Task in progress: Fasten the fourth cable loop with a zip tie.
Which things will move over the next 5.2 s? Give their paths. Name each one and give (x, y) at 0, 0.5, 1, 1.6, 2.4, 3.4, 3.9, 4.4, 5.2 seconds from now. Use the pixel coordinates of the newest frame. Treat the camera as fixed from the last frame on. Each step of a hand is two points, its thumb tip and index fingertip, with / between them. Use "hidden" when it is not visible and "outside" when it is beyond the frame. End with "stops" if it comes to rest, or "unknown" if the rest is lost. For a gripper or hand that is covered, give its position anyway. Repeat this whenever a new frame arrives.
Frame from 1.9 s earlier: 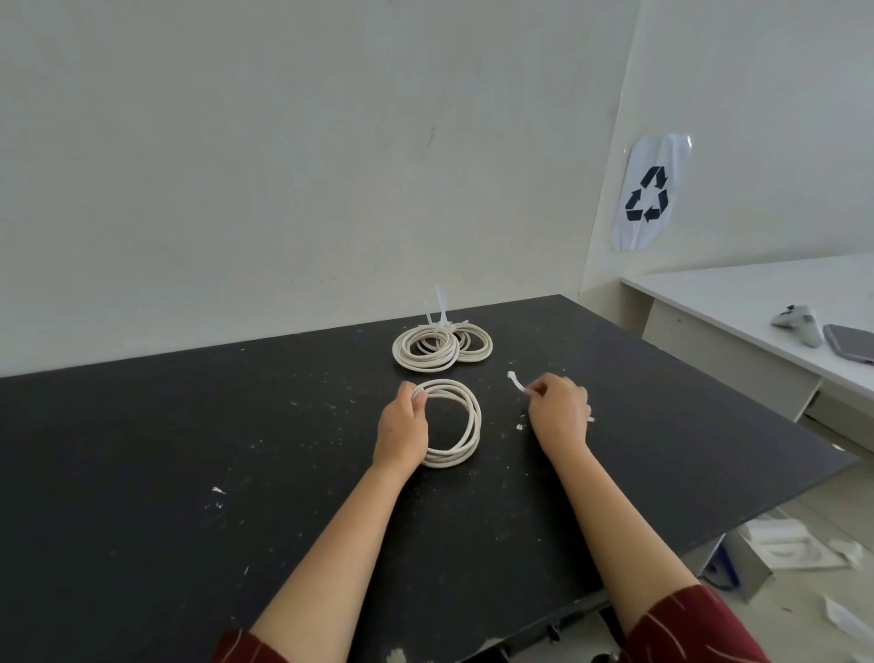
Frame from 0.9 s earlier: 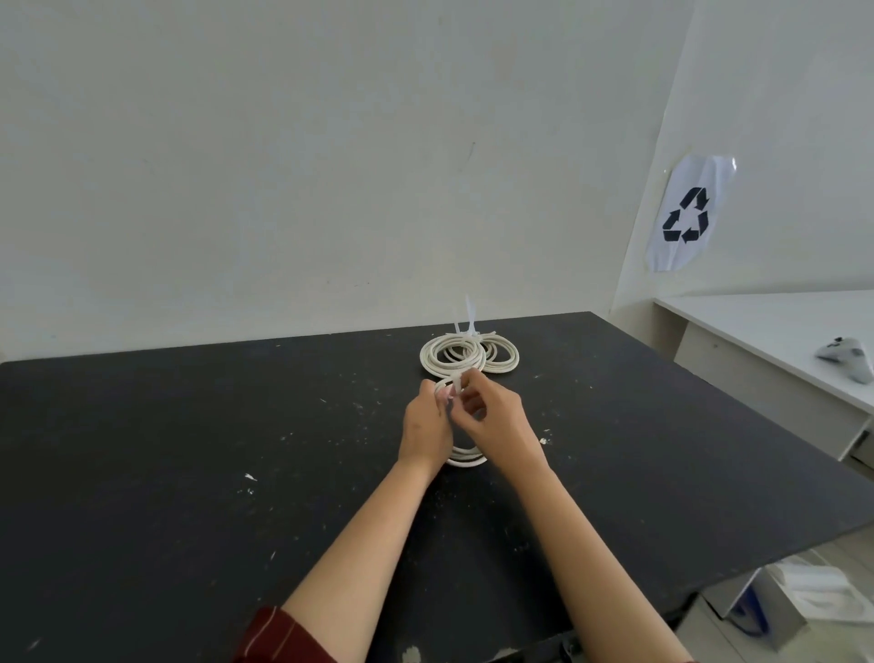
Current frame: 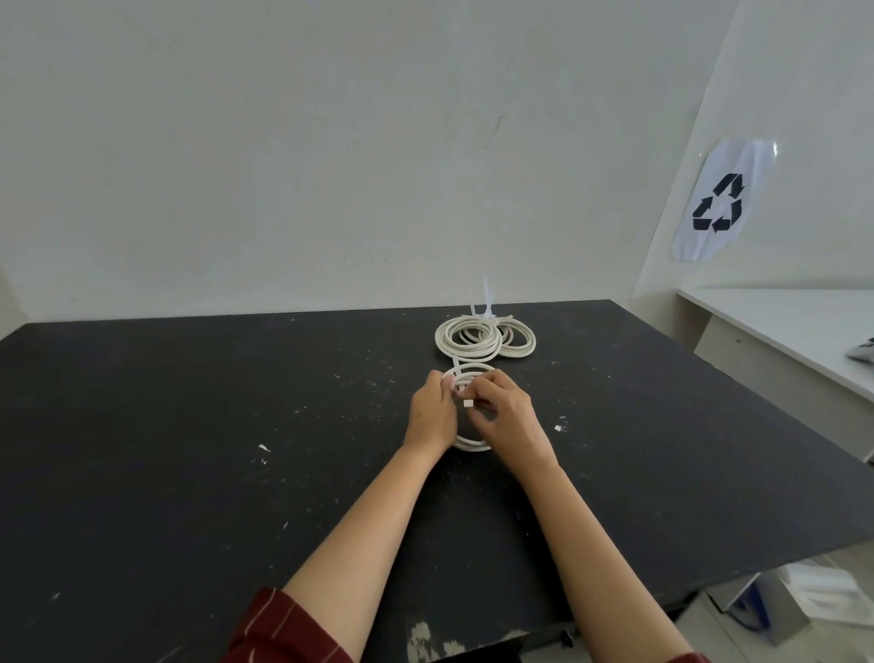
coiled white cable: (468, 413) (472, 414) (470, 419) (473, 421) (476, 422) stops
white zip tie: (459, 379) (465, 377) (462, 382) (459, 376) (461, 377) (478, 381) stops
left hand: (448, 373)/(454, 395) (455, 375)/(463, 397) (457, 380)/(466, 401) (454, 390)/(473, 382) (453, 387)/(471, 382) (464, 389)/(470, 389) (460, 392)/(467, 386) (453, 392)/(459, 377) (454, 395)/(461, 378)
right hand: (472, 406)/(463, 400) (481, 402)/(469, 396) (487, 406)/(464, 403) (467, 409)/(459, 399) (475, 383)/(483, 362) (490, 379)/(501, 371) (487, 386)/(487, 370) stops

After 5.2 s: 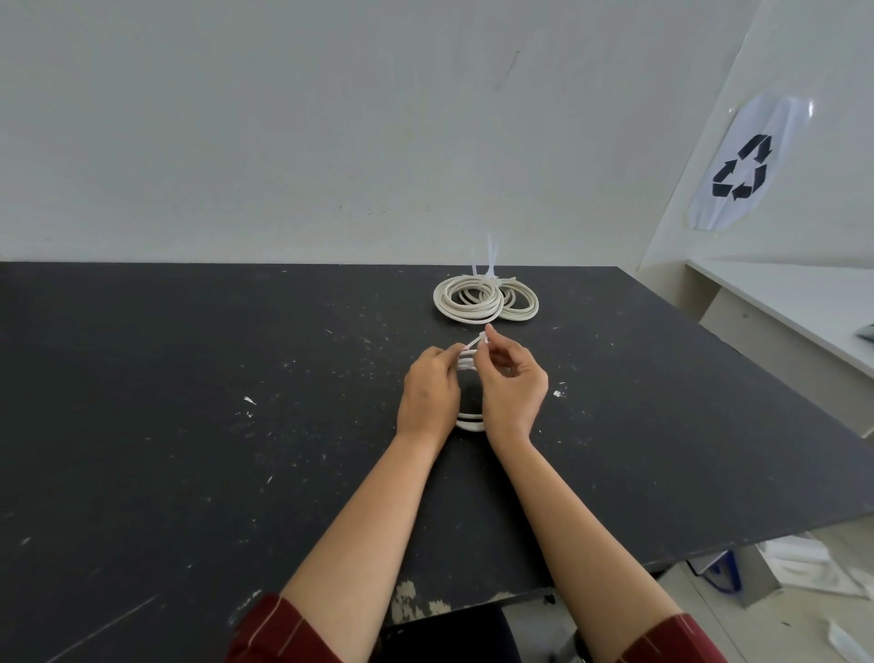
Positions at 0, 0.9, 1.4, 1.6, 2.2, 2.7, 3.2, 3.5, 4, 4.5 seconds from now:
left hand: (451, 355)/(459, 338) (453, 354)/(458, 341) (455, 354)/(464, 344) (454, 353)/(467, 349) (458, 356)/(471, 351) (458, 356)/(470, 354) (457, 354)/(470, 349) (455, 353)/(469, 349) (473, 342)/(480, 342) (471, 347)/(473, 346)
right hand: (483, 345)/(490, 328) (479, 344)/(479, 339) (494, 324)/(480, 317) (487, 319)/(484, 319) (490, 337)/(478, 337) (472, 328)/(476, 333) (488, 336)/(480, 340) (472, 330)/(473, 330) (467, 330)/(472, 331) (476, 321)/(481, 324)

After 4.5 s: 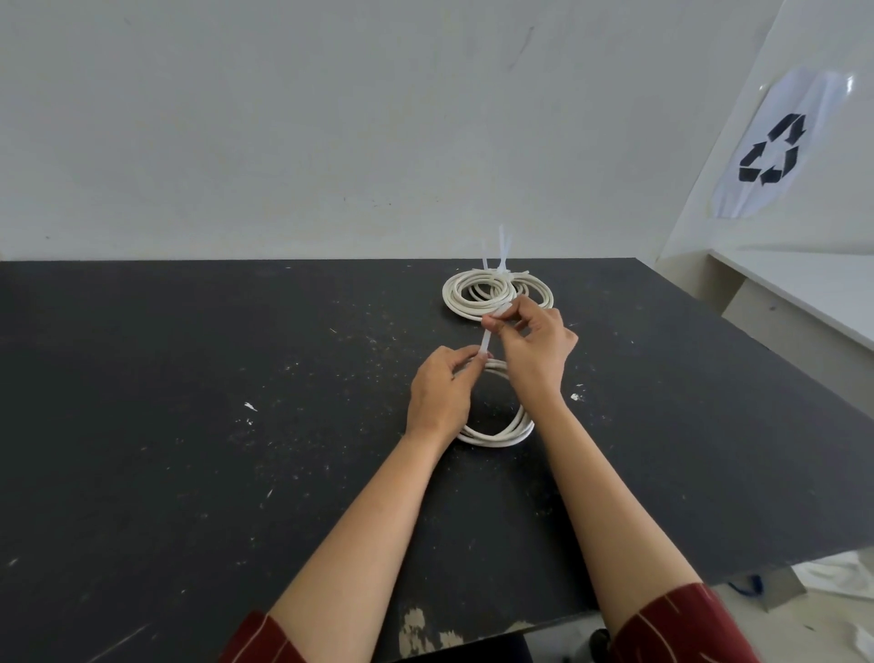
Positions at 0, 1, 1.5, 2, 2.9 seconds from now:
coiled white cable: (493, 403) (470, 373) (471, 371) (467, 312) (464, 290)
white zip tie: (486, 336) (486, 306) (486, 303) (481, 262) (471, 250)
left hand: (482, 349)/(484, 347) (439, 349)/(454, 354) (433, 337)/(447, 326) (453, 314)/(443, 306) (441, 273)/(430, 289)
right hand: (488, 321)/(493, 324) (497, 334)/(480, 348) (502, 330)/(482, 347) (507, 295)/(486, 284) (487, 257)/(483, 264)

